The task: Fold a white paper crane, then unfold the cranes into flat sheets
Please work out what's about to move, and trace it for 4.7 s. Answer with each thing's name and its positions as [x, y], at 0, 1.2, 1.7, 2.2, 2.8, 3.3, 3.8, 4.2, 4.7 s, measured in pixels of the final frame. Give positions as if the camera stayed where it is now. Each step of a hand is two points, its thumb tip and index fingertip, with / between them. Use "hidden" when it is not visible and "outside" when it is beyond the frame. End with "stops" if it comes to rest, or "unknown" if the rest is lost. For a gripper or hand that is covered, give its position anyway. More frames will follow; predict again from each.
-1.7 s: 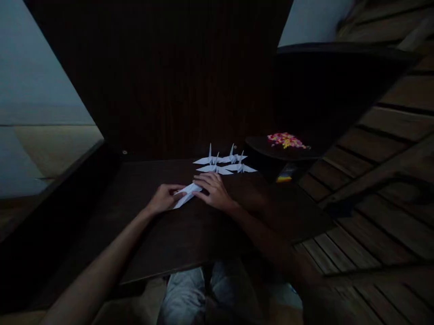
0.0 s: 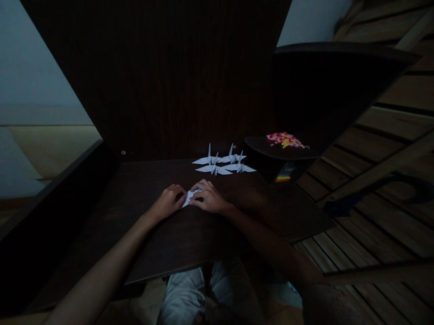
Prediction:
left hand: [187, 197]/[189, 197] [183, 192]/[183, 192] [186, 193]/[184, 190] [192, 190]/[189, 192] [194, 193]/[193, 191] [192, 191]/[189, 191] [188, 185]/[187, 185] [188, 185]/[186, 187] [189, 186]/[191, 188]
right hand: [189, 204]/[191, 202] [189, 198]/[193, 189] [191, 195]/[195, 183] [193, 189]/[196, 180] [192, 190]/[196, 190] [191, 191]/[192, 191] [193, 193]/[189, 180] [192, 203]/[187, 194] [191, 190]/[194, 189]

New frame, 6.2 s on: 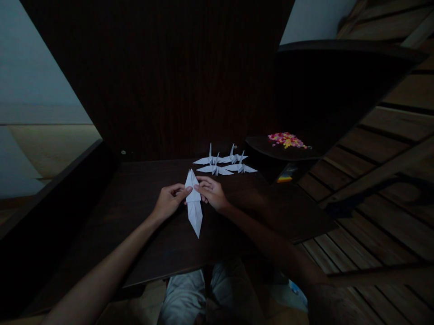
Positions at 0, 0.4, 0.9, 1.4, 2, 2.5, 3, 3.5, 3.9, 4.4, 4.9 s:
right hand: [194, 187]/[194, 180] [196, 185]/[199, 186] [193, 188]/[196, 190] stops

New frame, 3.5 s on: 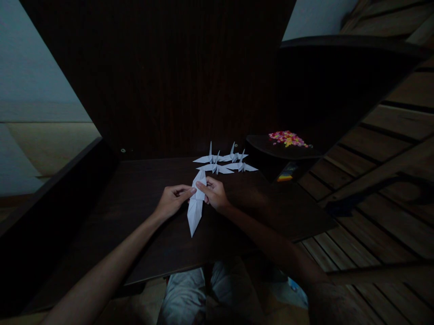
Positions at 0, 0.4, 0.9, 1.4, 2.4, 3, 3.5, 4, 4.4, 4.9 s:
partly folded white paper crane: [197, 202] [196, 203] [195, 205] [195, 205] [194, 206] [191, 204] [190, 203] [191, 203] [186, 210] [193, 201]

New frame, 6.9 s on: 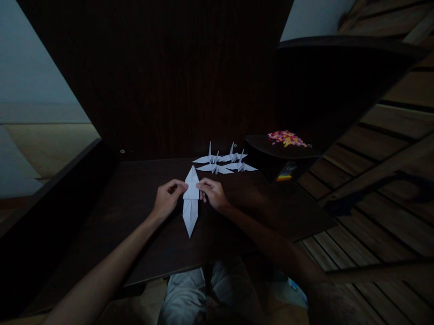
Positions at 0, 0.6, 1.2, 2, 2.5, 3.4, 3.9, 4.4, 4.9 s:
partly folded white paper crane: [191, 200] [191, 201] [193, 196] [194, 194] [192, 197] [191, 193] [195, 186] [191, 184] [184, 182]
left hand: [187, 186]/[186, 189] [185, 185]/[186, 186] [192, 188]/[191, 191] [190, 187]/[190, 190] [189, 185]/[187, 189] [187, 183]/[185, 187] [190, 186]/[192, 184] [195, 189]/[194, 186] [191, 187]/[191, 185]
right hand: [196, 185]/[198, 191] [196, 184]/[198, 190] [199, 180]/[200, 186] [198, 182]/[199, 189] [194, 187]/[197, 191] [190, 193]/[194, 179] [195, 188]/[197, 180] [191, 197]/[189, 179] [195, 192]/[186, 184]

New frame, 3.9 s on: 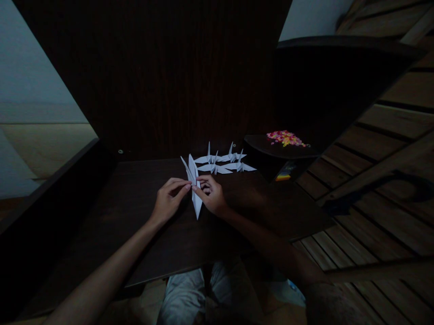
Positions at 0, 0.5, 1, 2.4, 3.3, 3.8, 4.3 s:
partly folded white paper crane: [194, 186] [190, 184] [183, 182] [192, 193] [189, 178] [192, 180] [191, 181]
right hand: [194, 189]/[197, 180] [190, 197]/[188, 179] [195, 192]/[185, 185] [198, 189]/[194, 186] [193, 188]/[196, 186] stops

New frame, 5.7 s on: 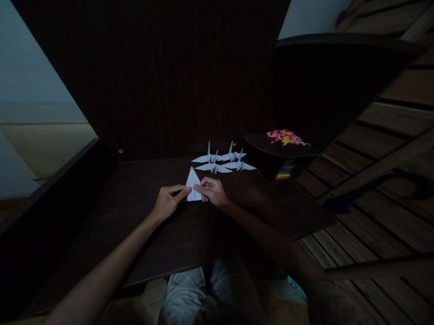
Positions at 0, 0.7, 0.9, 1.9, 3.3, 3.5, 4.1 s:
partly folded white paper crane: [193, 186] [185, 180] [183, 179] [181, 188] [191, 184] stops
left hand: [192, 189]/[193, 194] [193, 190]/[190, 186] [192, 188]/[189, 184] [191, 190]/[188, 189] [194, 191]/[192, 182] stops
right hand: [193, 187]/[200, 190] [191, 189]/[194, 188] [192, 190]/[193, 190] [191, 192]/[193, 195] [197, 185]/[199, 191] stops

